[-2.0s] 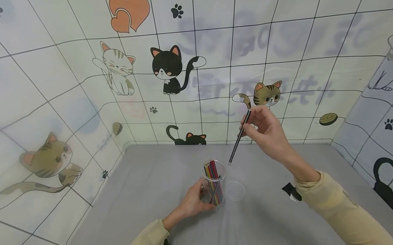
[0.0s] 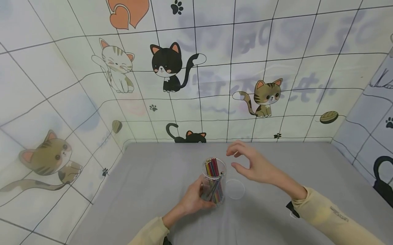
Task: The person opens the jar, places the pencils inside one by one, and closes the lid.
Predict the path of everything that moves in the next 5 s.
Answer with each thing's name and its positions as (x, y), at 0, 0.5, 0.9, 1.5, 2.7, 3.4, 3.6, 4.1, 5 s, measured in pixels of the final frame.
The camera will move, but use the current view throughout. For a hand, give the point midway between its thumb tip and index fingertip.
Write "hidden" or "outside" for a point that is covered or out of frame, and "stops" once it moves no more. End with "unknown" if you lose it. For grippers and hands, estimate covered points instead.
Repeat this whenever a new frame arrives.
clear round plastic lid: (235, 189) (235, 189) (235, 189) (235, 189) (226, 158) (216, 167) stops
right hand: (231, 160) (237, 167) (236, 176) (235, 185) (227, 157) (216, 166) stops

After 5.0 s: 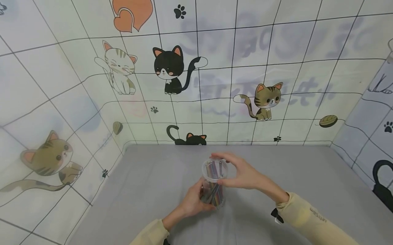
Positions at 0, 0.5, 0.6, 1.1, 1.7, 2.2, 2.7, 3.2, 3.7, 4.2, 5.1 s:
clear round plastic lid: (215, 169) (215, 170) (216, 170) (217, 171) (217, 171) (218, 170) (218, 171) (218, 172) (221, 173) stops
left hand: (216, 192) (219, 192) (219, 192) (218, 193) (219, 192) (221, 194) (221, 194) (220, 194) (222, 198) (225, 196) (226, 198)

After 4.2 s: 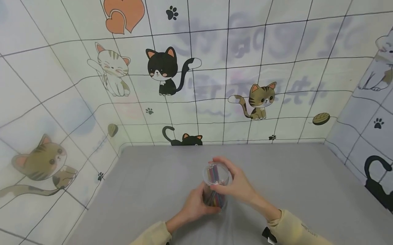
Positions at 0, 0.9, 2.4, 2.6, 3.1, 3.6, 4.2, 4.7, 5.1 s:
right hand: (214, 172) (212, 174) (219, 167) (218, 170) (216, 172) (217, 173) (216, 176) (221, 175) (221, 178)

